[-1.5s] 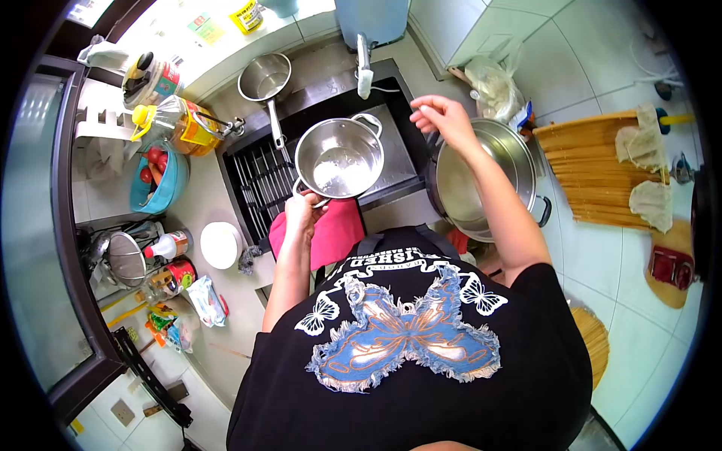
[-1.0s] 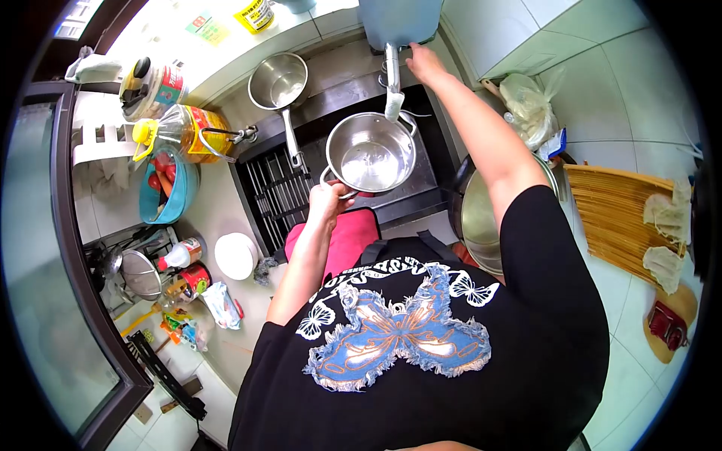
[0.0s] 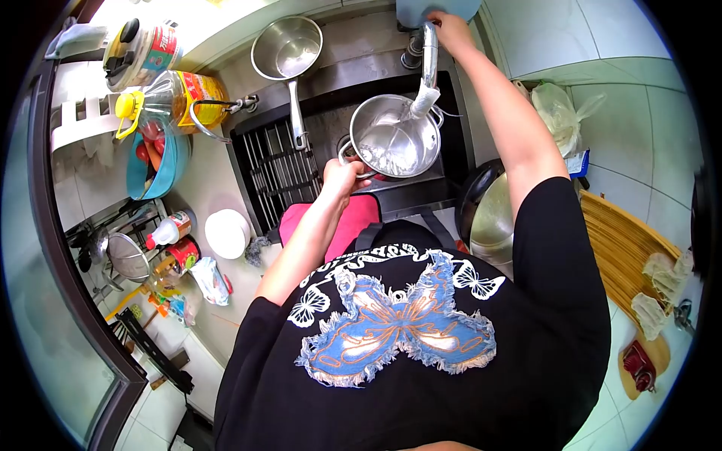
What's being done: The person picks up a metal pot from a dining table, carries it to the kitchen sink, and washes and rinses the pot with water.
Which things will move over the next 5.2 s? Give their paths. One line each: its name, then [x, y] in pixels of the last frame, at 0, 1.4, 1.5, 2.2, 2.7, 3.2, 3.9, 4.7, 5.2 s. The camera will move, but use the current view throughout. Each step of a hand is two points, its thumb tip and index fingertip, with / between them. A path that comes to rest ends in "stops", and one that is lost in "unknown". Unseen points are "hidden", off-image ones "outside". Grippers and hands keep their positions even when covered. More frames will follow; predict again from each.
two-handled steel pot: [394, 136] [344, 233] [345, 229] [357, 218] [372, 198] [375, 192] [362, 212] [380, 227] [419, 192]
left hand: [363, 168]/[367, 162] [303, 254]/[308, 246] [301, 249]/[307, 244] [309, 235]/[303, 215] [327, 216]/[323, 193] [320, 230]/[314, 215] [305, 247]/[304, 223] [341, 266]/[350, 256] [378, 229]/[388, 225]
right hand: [431, 23]/[429, 17] [403, 206]/[396, 195] [402, 197]/[396, 188] [420, 205]/[416, 194] [438, 198]/[431, 188] [448, 189]/[447, 195] [441, 186]/[428, 162] [512, 127]/[506, 109] [455, 52]/[455, 47]

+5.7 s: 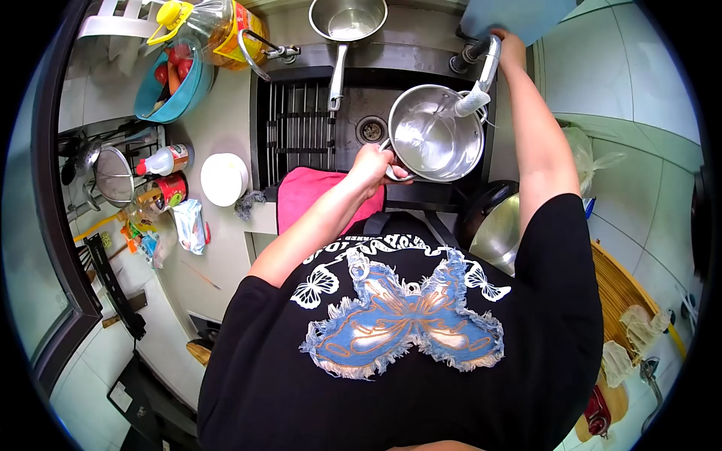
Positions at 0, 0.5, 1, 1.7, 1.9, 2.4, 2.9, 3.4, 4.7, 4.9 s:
two-handled steel pot: [435, 133] [436, 162] [345, 191] [321, 196] [324, 196] [323, 196] [327, 200] [328, 201] [329, 200] [331, 226]
left hand: [393, 158]/[404, 158] [391, 186]/[401, 185] [320, 227]/[329, 220] [300, 230]/[307, 226] [302, 228]/[309, 225] [298, 227]/[298, 219] [302, 223]/[299, 219] [302, 222]/[299, 220] [303, 232]/[294, 221] [295, 241]/[286, 232]
right hand: [495, 37]/[492, 32] [514, 71]/[514, 53] [498, 114]/[489, 104] [425, 150]/[414, 144] [426, 147]/[415, 142] outside unknown

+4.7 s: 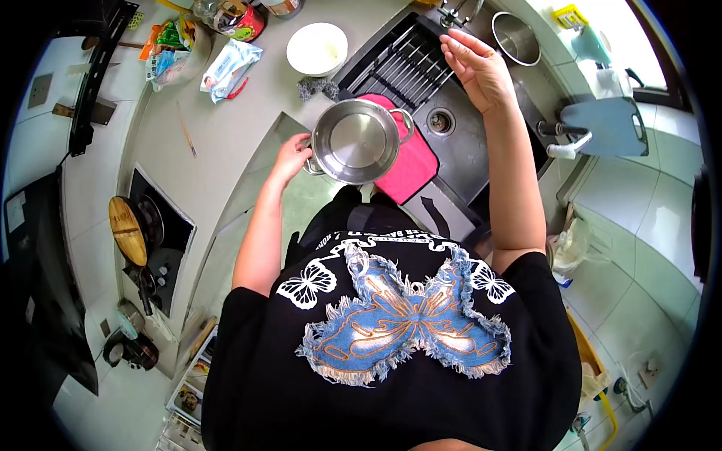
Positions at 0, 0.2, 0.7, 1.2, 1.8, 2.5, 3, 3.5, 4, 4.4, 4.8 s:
two-handled steel pot: [355, 141] [357, 144] [357, 144] [357, 136] [384, 143] [392, 138] [386, 135] [379, 133] [371, 133] [374, 130] [387, 130]
left hand: [311, 149]/[310, 137] [317, 132]/[313, 120] [461, 149]/[448, 146] [330, 143]/[321, 131] [352, 149]/[360, 124] [357, 139]/[362, 113] [352, 135]/[356, 110] [346, 140]/[348, 116] [340, 139]/[342, 120] [345, 139]/[347, 121] [358, 126]/[359, 108]
right hand: [455, 42]/[448, 33] [464, 65]/[456, 53] [472, 123]/[474, 109] [389, 154]/[387, 147] [371, 156]/[371, 152] [373, 175]/[372, 170] [395, 180]/[393, 176] [396, 159]/[402, 159] [356, 126]/[354, 125] [360, 134]/[359, 129] [350, 127]/[346, 131]

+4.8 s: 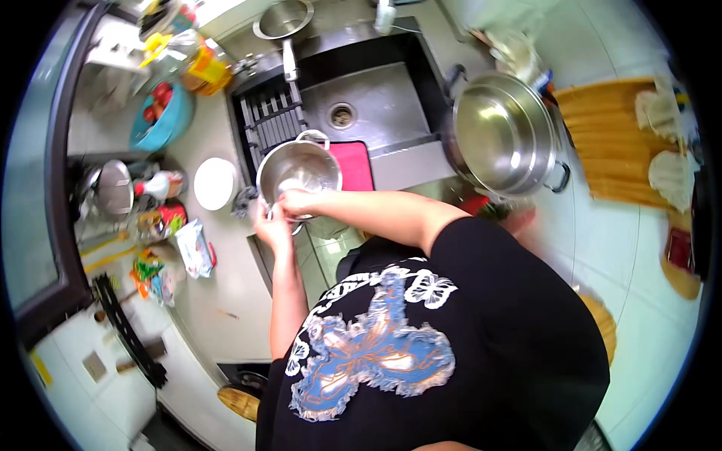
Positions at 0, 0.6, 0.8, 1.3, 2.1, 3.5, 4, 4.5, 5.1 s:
two-handled steel pot: [299, 180] [284, 188] [288, 186] [283, 196] [289, 185] [294, 184] [296, 184] [297, 185] [290, 185]
left hand: [273, 205]/[261, 195] [265, 206]/[253, 195] [271, 204]/[258, 194] [278, 207]/[234, 216] [271, 205]/[260, 201] [264, 201]/[270, 200] [265, 201]/[270, 198] [264, 200]/[273, 199] [269, 208]/[287, 199]
right hand: [277, 209]/[281, 213] [320, 216]/[320, 209] [302, 228]/[303, 220] [313, 222]/[313, 218] [306, 220]/[316, 216] [321, 206]/[334, 192] [317, 198]/[318, 189] [312, 206]/[316, 203] [316, 180]/[314, 164]

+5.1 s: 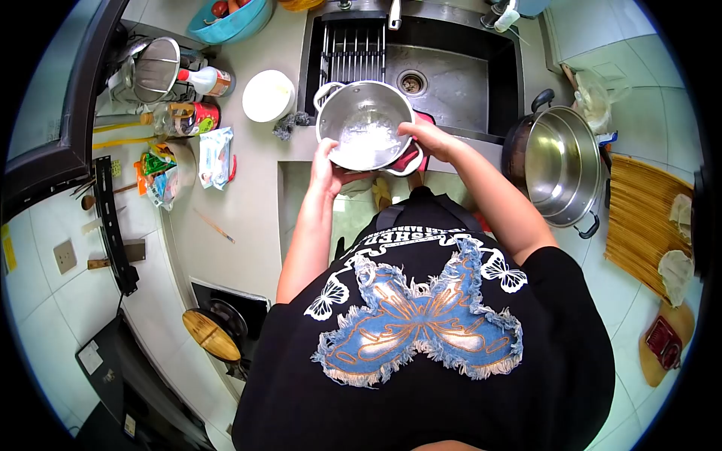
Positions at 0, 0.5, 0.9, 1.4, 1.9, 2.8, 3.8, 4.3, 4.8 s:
two-handled steel pot: [364, 126] [406, 113] [431, 90] [464, 71] [429, 98] [451, 79] [402, 86] [426, 80] [464, 93]
left hand: [335, 140]/[351, 138] [369, 102]/[376, 119] [409, 85]/[393, 65] [454, 75]/[443, 39] [405, 129]/[394, 113] [418, 62]/[426, 79] [336, 70]/[354, 62] [366, 57]/[383, 57] [448, 86]/[453, 95]
right hand: [398, 132]/[394, 116] [443, 119]/[442, 122] [452, 118]/[436, 119] [460, 102]/[444, 106] [463, 97]/[468, 100] [442, 75]/[475, 46] [477, 86]/[485, 73] [528, 63]/[536, 59] [535, 35]/[539, 30]

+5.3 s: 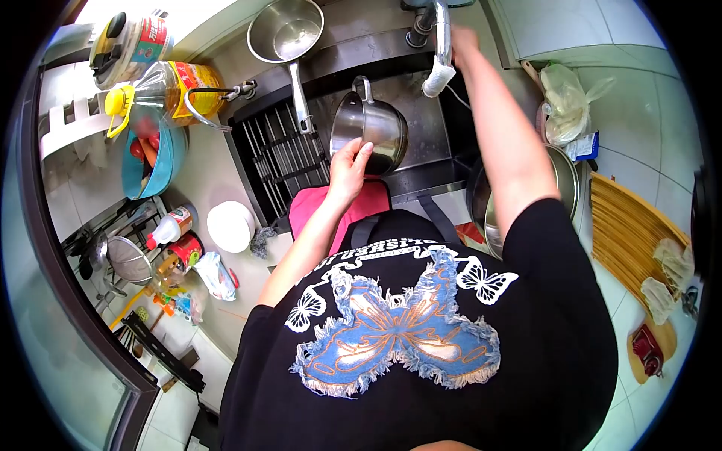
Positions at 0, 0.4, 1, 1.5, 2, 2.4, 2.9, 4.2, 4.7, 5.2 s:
two-handled steel pot: [369, 133] [370, 123] [374, 133] [379, 137] [385, 122] [385, 124] [384, 113] [370, 147] [347, 146] [360, 120]
left hand: [370, 143]/[373, 146] [385, 130]/[384, 126] [373, 167]/[371, 161] [348, 177]/[353, 174] [341, 136]/[340, 116] [348, 139]/[342, 132] [360, 136]/[357, 136] [350, 174]/[356, 164] [327, 182]/[314, 166] [340, 141]/[341, 131]
right hand: [442, 24]/[436, 29] [400, 90]/[391, 89] [437, 82]/[408, 98] [412, 143]/[411, 144] [417, 136]/[424, 124] [415, 141]/[424, 128] [417, 131]/[416, 121] [422, 55]/[420, 53] [383, 148]/[382, 135] [400, 139]/[403, 119]

